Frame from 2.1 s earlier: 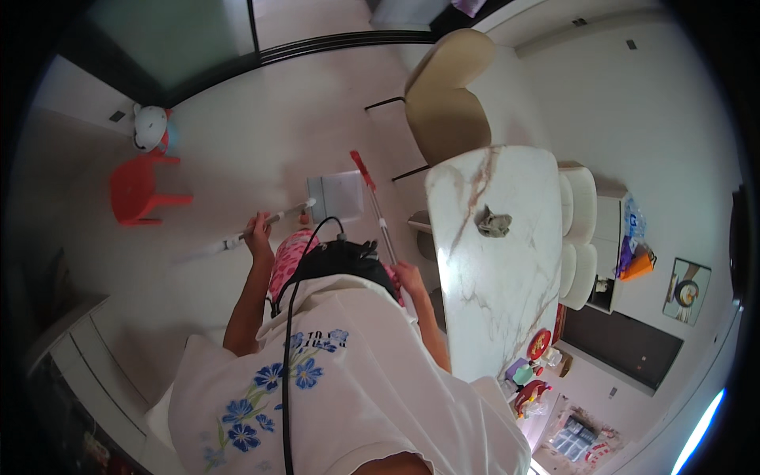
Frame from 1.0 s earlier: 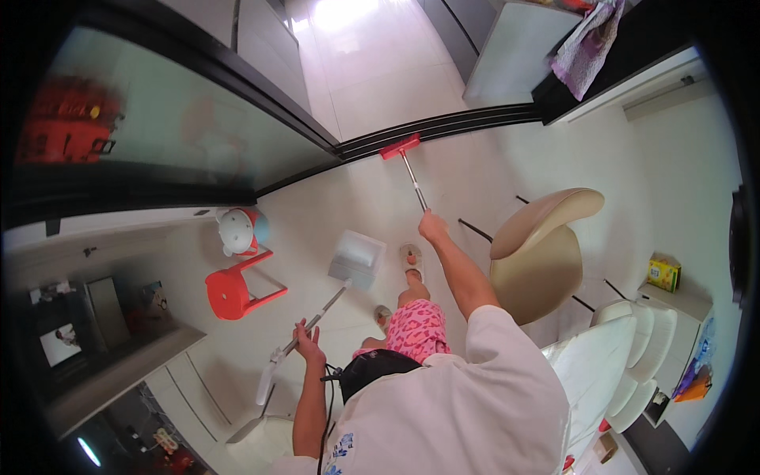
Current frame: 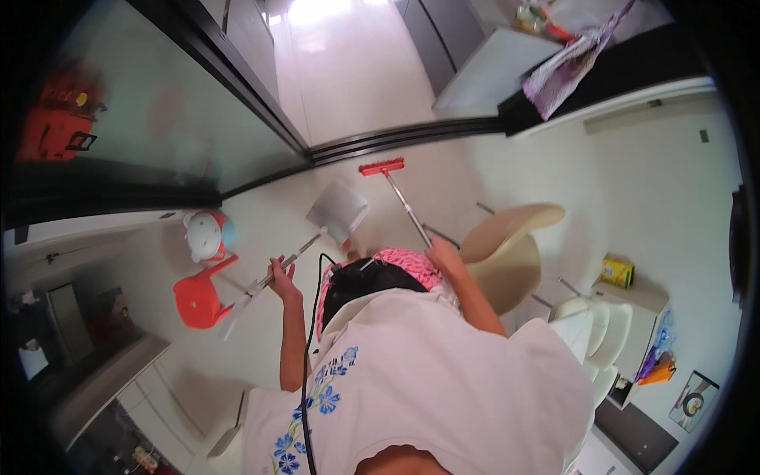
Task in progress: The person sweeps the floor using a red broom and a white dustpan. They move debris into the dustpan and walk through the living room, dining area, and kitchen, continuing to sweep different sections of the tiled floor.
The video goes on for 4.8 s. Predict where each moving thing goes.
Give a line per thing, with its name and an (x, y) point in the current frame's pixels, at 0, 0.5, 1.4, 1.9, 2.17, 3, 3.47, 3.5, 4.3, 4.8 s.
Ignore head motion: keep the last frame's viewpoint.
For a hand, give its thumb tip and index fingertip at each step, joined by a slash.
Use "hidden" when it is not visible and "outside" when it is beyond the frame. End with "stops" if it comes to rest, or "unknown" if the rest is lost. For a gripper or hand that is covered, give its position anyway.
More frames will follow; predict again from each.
red broom with metal handle: (406, 207) (403, 125) (346, 41) (356, 29) (328, 39) (316, 35) (300, 41) (302, 43) (279, 55) (324, 44)
white long-handled dustpan: (337, 211) (359, 141) (308, 54) (298, 64) (293, 70) (297, 75) (296, 77) (295, 78) (289, 79) (289, 84)
left hand: (272, 259)/(281, 258) (305, 147)/(313, 154) (266, 68)/(273, 77) (250, 87)/(259, 93) (246, 92)/(255, 97) (242, 108)/(252, 112) (262, 116)/(273, 119) (263, 117)/(274, 120) (269, 116)/(281, 118) (271, 117)/(282, 121)
right hand: (430, 251)/(430, 246) (423, 166)/(425, 162) (381, 45)/(380, 52) (378, 32)/(382, 40) (365, 26)/(363, 35) (349, 24)/(352, 31) (325, 47)/(326, 47) (329, 47)/(329, 47) (306, 56)/(307, 55) (357, 28)/(357, 30)

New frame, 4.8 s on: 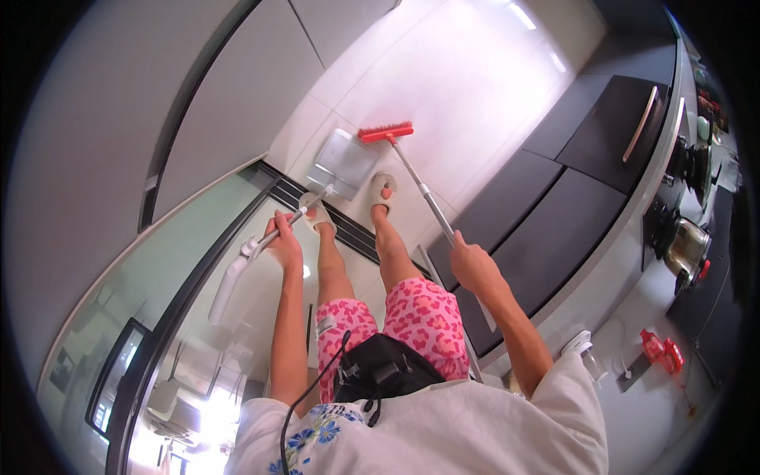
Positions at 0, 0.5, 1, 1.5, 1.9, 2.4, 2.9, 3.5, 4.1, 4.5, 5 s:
red broom with metal handle: (424, 189) (435, 160) (440, 193) (424, 196) (474, 208) (439, 204) (475, 279) (419, 235) (416, 267) (351, 297) (331, 325)
white long-handled dustpan: (343, 164) (349, 163) (357, 158) (362, 155) (361, 158) (373, 152) (349, 190) (333, 269) (314, 352) (326, 362) (362, 364)
left hand: (279, 213)/(290, 217) (295, 208)/(304, 213) (295, 192)/(299, 198) (276, 187)/(282, 191) (269, 184)/(274, 192) (305, 169)/(305, 175) (254, 220)/(257, 217) (268, 357)/(278, 349) (314, 400)/(315, 392) (347, 383)/(352, 375) (406, 374)/(406, 365)
right hand: (458, 250)/(461, 233) (443, 219)/(445, 214) (453, 270)/(457, 255) (463, 276)/(457, 264) (469, 266)/(477, 256) (474, 281)/(465, 268) (467, 313)/(470, 317) (461, 295)/(459, 291) (461, 301)/(458, 301) (435, 293)/(435, 294) (342, 318)/(346, 311)

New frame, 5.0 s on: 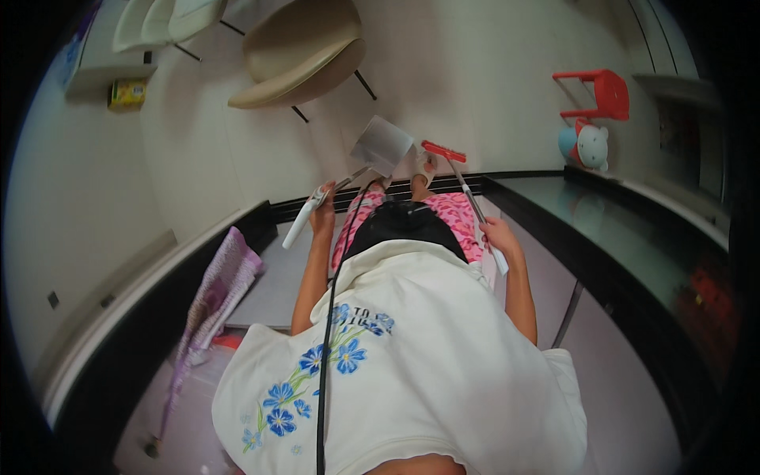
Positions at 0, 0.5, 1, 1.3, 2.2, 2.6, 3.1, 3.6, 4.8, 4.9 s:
red broom with metal handle: (465, 189) (382, 136) (370, 133) (418, 160) (253, 171) (270, 166) (364, 142) (406, 140) (505, 37) (504, 37)
white long-handled dustpan: (381, 146) (325, 153) (316, 190) (318, 194) (283, 199) (269, 201) (300, 238) (358, 210) (426, 86) (427, 84)
left hand: (330, 185)/(333, 187) (312, 230)/(316, 228) (305, 261)/(307, 255) (310, 264)/(314, 258) (300, 270)/(304, 266) (305, 277)/(312, 277) (326, 283)/(334, 282) (364, 298)/(367, 293) (383, 136)/(380, 136) (382, 134)/(379, 133)
right hand: (480, 225)/(478, 228) (411, 160)/(410, 158) (410, 159)/(420, 162) (455, 176)/(462, 189) (291, 167)/(294, 163) (308, 158)/(309, 158) (412, 128)/(416, 128) (447, 118)/(449, 114) (553, 62)/(555, 70) (549, 64)/(551, 71)

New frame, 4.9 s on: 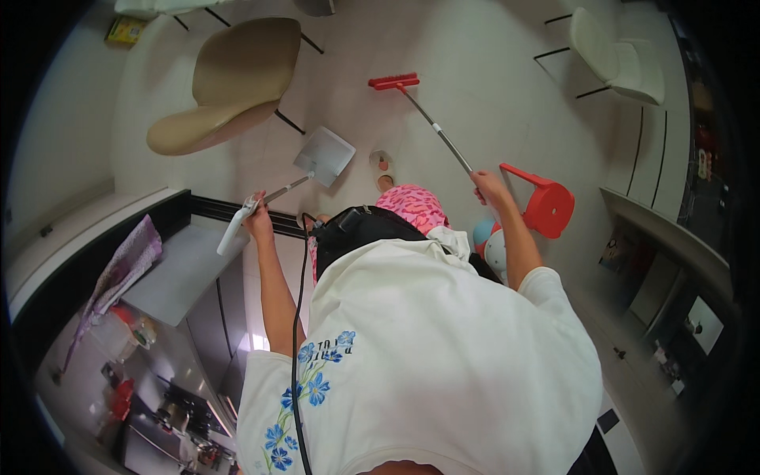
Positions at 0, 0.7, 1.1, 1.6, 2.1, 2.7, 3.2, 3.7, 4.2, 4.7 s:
red broom with metal handle: (436, 127) (378, 157) (347, 159) (204, 208) (137, 157) (96, 130) (91, 131) (100, 133) (85, 139) (96, 156)
white long-handled dustpan: (324, 156) (338, 150) (306, 172) (195, 235) (120, 195) (99, 147) (97, 142) (96, 153) (99, 154) (90, 151)
left hand: (258, 196)/(259, 193) (280, 161)/(281, 161) (245, 237)/(247, 235) (191, 257)/(194, 252) (115, 209)/(114, 207) (95, 177)/(100, 179) (98, 170)/(103, 174) (92, 182)/(97, 181) (100, 184)/(106, 183) (87, 173)/(93, 174)
right hand: (471, 173)/(471, 181) (419, 201)/(411, 199) (388, 191)/(391, 189) (239, 217)/(244, 208) (153, 151)/(159, 149) (102, 130)/(108, 125) (99, 122)/(100, 120) (108, 118)/(108, 117) (91, 115)/(93, 117) (103, 135)/(104, 139)

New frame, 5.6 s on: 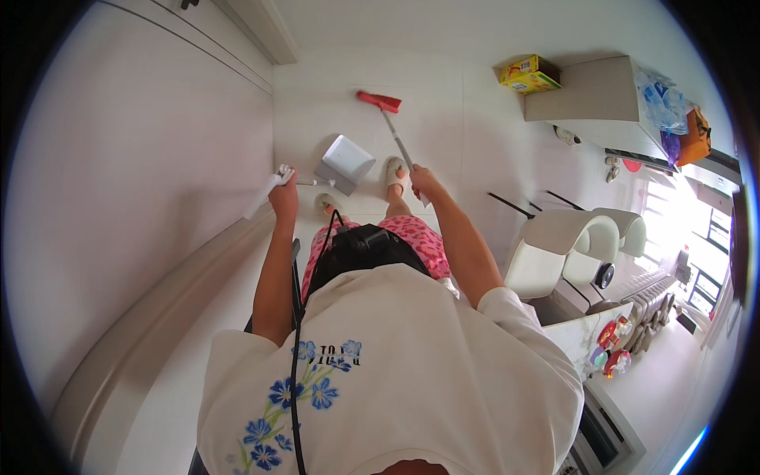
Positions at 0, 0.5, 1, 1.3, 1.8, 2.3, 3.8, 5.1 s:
red broom with metal handle: (395, 135) (393, 152) (383, 169) (408, 146) (374, 164) (423, 152) (393, 133) (390, 118)
white long-handled dustpan: (344, 164) (330, 175) (340, 172) (342, 170) (343, 170) (339, 137) (355, 43) (304, 39)
beige door with black handle: (148, 160) (148, 160) (148, 160) (148, 160) (148, 160) (148, 160) (98, 75) (117, 127)
left hand: (293, 174)/(289, 176) (292, 178)/(286, 181) (295, 174)/(290, 177) (291, 178)/(286, 178) (292, 179)/(290, 182) (305, 132)/(302, 135) (273, 21)/(273, 24) (257, 64)/(257, 67)
right hand: (410, 174)/(409, 176) (437, 192)/(432, 187) (439, 202)/(436, 209) (433, 193)/(427, 191) (431, 208)/(423, 215) (445, 212)/(441, 208) (382, 173)/(384, 173) (403, 146)/(405, 149)

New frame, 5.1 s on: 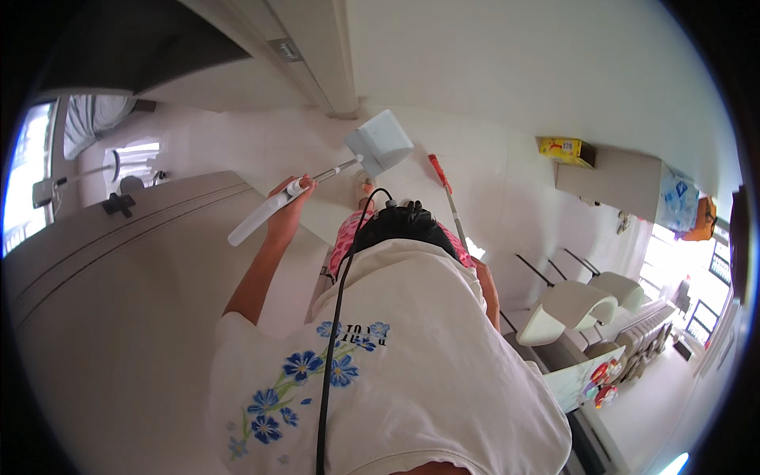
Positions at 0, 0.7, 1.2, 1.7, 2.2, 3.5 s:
red broom with metal handle: (455, 215) (447, 182) (397, 164) (328, 130) (252, 132) (151, 116)
white long-handled dustpan: (379, 144) (332, 173) (300, 172) (256, 173) (219, 186) (187, 173)
beige door with black handle: (137, 315) (154, 353) (156, 364) stops
left hand: (311, 184)/(311, 186) (295, 195)/(293, 192) (273, 195)/(273, 191) (255, 189)/(258, 189) (227, 212)/(234, 215) (195, 222)/(204, 225)
right hand: (468, 258)/(467, 254) (492, 214)/(492, 218) (465, 186)/(465, 193) (400, 126)/(399, 131) (307, 102)/(315, 107) (168, 102)/(170, 99)

